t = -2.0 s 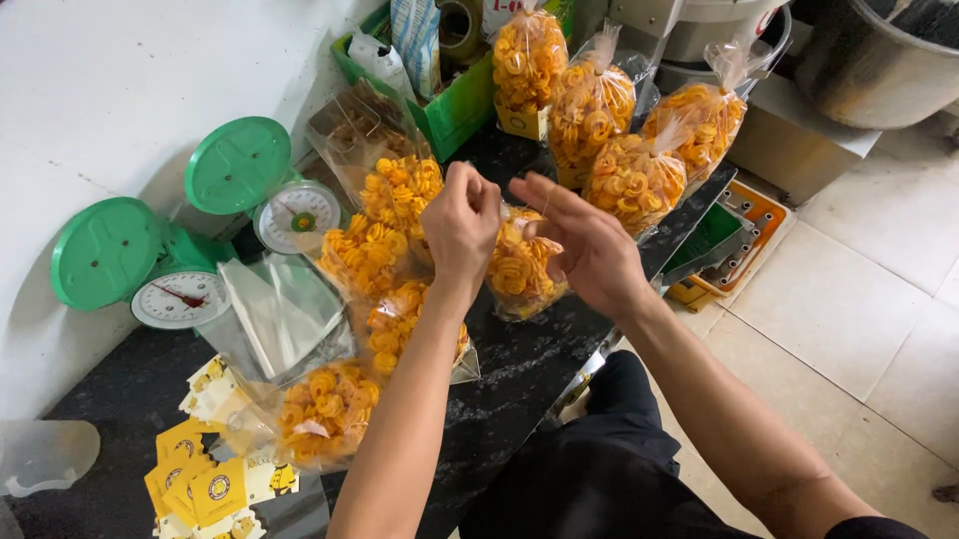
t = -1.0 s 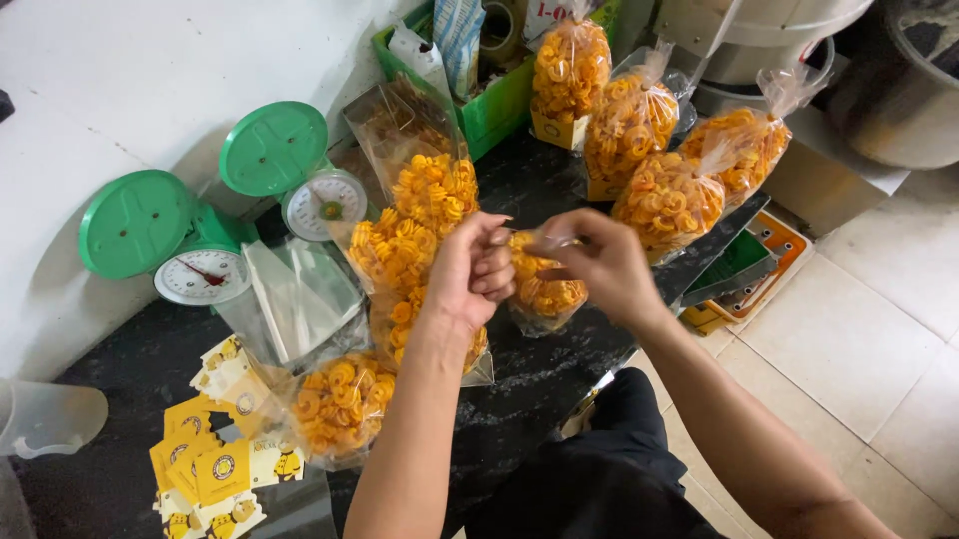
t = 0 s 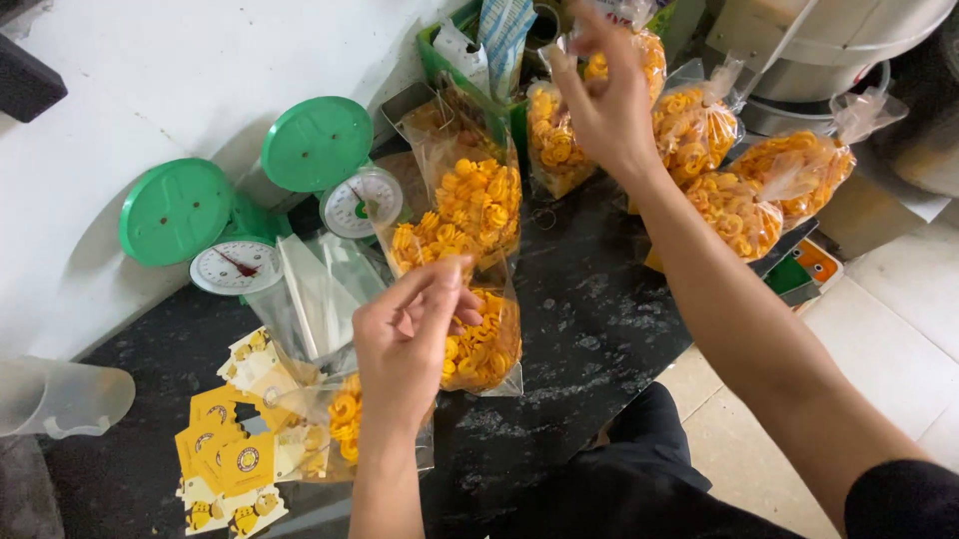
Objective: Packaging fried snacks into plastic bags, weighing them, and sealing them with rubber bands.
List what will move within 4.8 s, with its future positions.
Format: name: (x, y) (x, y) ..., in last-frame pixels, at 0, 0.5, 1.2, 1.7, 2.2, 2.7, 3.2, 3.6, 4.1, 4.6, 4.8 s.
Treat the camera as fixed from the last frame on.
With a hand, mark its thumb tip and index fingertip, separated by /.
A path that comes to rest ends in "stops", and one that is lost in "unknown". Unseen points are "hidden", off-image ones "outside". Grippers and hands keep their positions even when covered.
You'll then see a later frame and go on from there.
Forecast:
clear bag of orange snacks: (479, 199) (543, 232) hidden hidden (622, 324) (616, 332) (622, 328) (611, 327) (597, 349) (590, 344) (599, 348)
left hand: (452, 275)/(473, 267) (525, 271)/(524, 259) unknown
right hand: (551, 76)/(569, 12) (535, 167)/(543, 155) (632, 273)/(609, 238) (616, 302)/(611, 254) (638, 315)/(630, 277) (623, 328)/(642, 308) (636, 301)/(639, 282) (615, 315)/(620, 299) (496, 182)/(500, 173) (515, 189)/(522, 191) (537, 226)/(542, 226)

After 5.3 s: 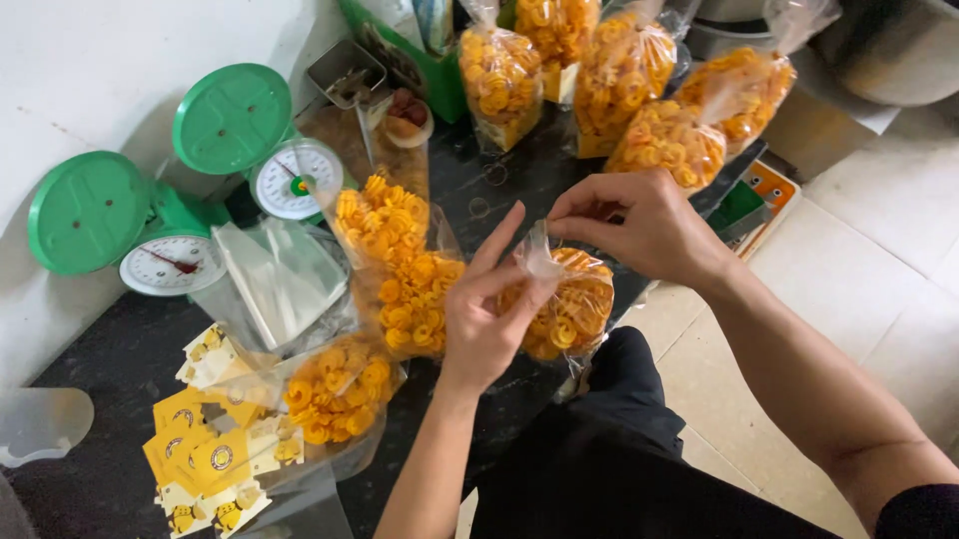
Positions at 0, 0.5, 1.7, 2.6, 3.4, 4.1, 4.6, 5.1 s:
clear bag of orange snacks: (563, 304) (604, 317) (882, 161) (567, 278) (564, 257) (575, 274) (558, 248) (544, 250)
thin yellow rubber band: (542, 228) (605, 226) (571, 234) (561, 199) (550, 191) hidden hidden hidden
left hand: (546, 282)/(553, 265) (584, 284)/(585, 272) (617, 143)/(589, 172) (568, 142)/(552, 164) (532, 163)/(523, 195) (563, 213)/(553, 216) (539, 225)/(532, 226) (500, 228)/(528, 239)
right hand: (560, 227)/(560, 211) (652, 184)/(676, 220) (538, 287)/(553, 330) (558, 198)/(547, 171) (619, 212)/(612, 206) (546, 230)/(542, 167) (536, 241)/(525, 188) (558, 213)/(548, 187)

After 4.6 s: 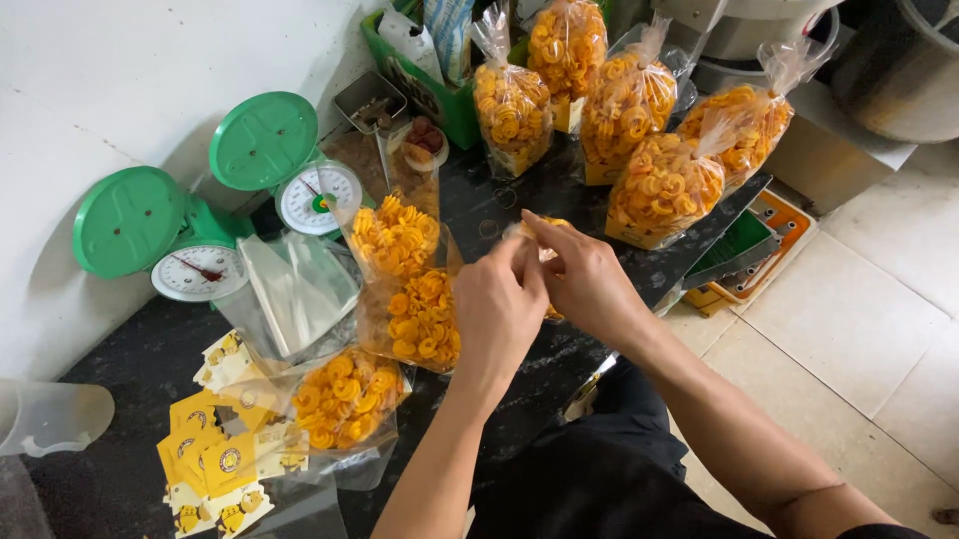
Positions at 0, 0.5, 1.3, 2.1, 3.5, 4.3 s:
clear bag of orange snacks: (550, 269) (545, 270) (557, 166) stops
clear bag of orange snacks: (421, 317) (421, 317) (421, 317) (476, 297) (521, 328) (522, 323)
left hand: (535, 248)/(529, 248) (498, 249)/(524, 261) (451, 325)/(405, 298) (402, 291)/(396, 274) (526, 314)/(516, 283) (509, 292)/(502, 278)
right hand: (531, 263)/(522, 213) (553, 237)/(545, 213) (531, 158)/(539, 116) (542, 293)/(533, 281) (526, 315)/(524, 304) (517, 305)/(516, 291)

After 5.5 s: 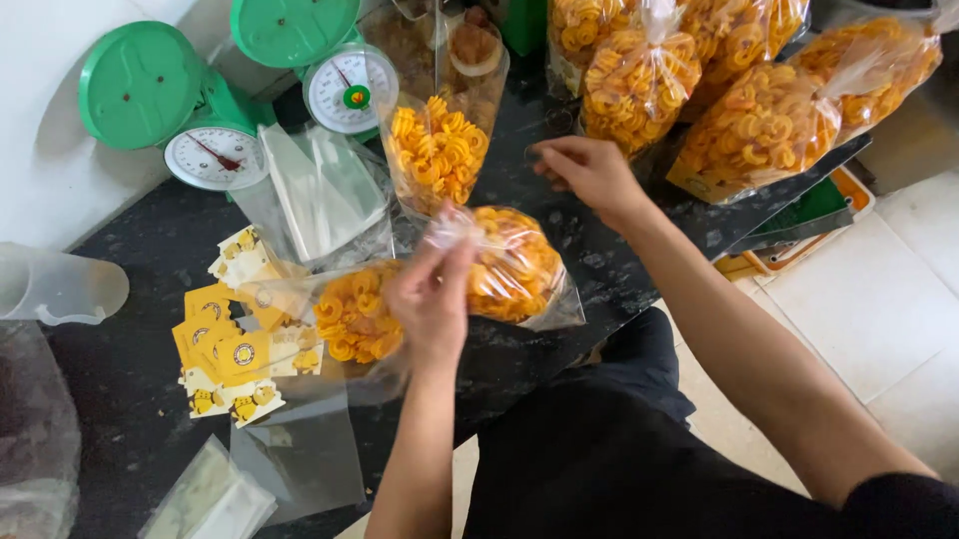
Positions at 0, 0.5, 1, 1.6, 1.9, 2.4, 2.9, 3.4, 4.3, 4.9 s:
clear bag of orange snacks: (506, 266) (490, 270) (548, 296) (567, 211) (728, 192) (647, 228) (925, 435) (654, 315) (556, 276) (536, 326)
thin yellow rubber band: hidden hidden hidden (645, 190) (605, 273) hidden hidden hidden hidden hidden
left hand: (465, 248)/(461, 230) (430, 248)/(426, 227) (525, 255)/(532, 245) (552, 178)/(552, 170) (661, 159)/(652, 172) (624, 196)/(600, 232) (904, 324)/(855, 309) (632, 207)/(625, 214) (602, 209)/(585, 208) (524, 237)/(523, 246)
right hand: (545, 154)/(535, 152) (541, 156)/(549, 160) (535, 226)/(513, 155) (716, 174)/(705, 221) (617, 331)/(601, 363) (742, 266)/(729, 285) (886, 197)/(808, 224) (684, 291)/(637, 271) (518, 309)/(518, 306) (548, 309)/(565, 311)

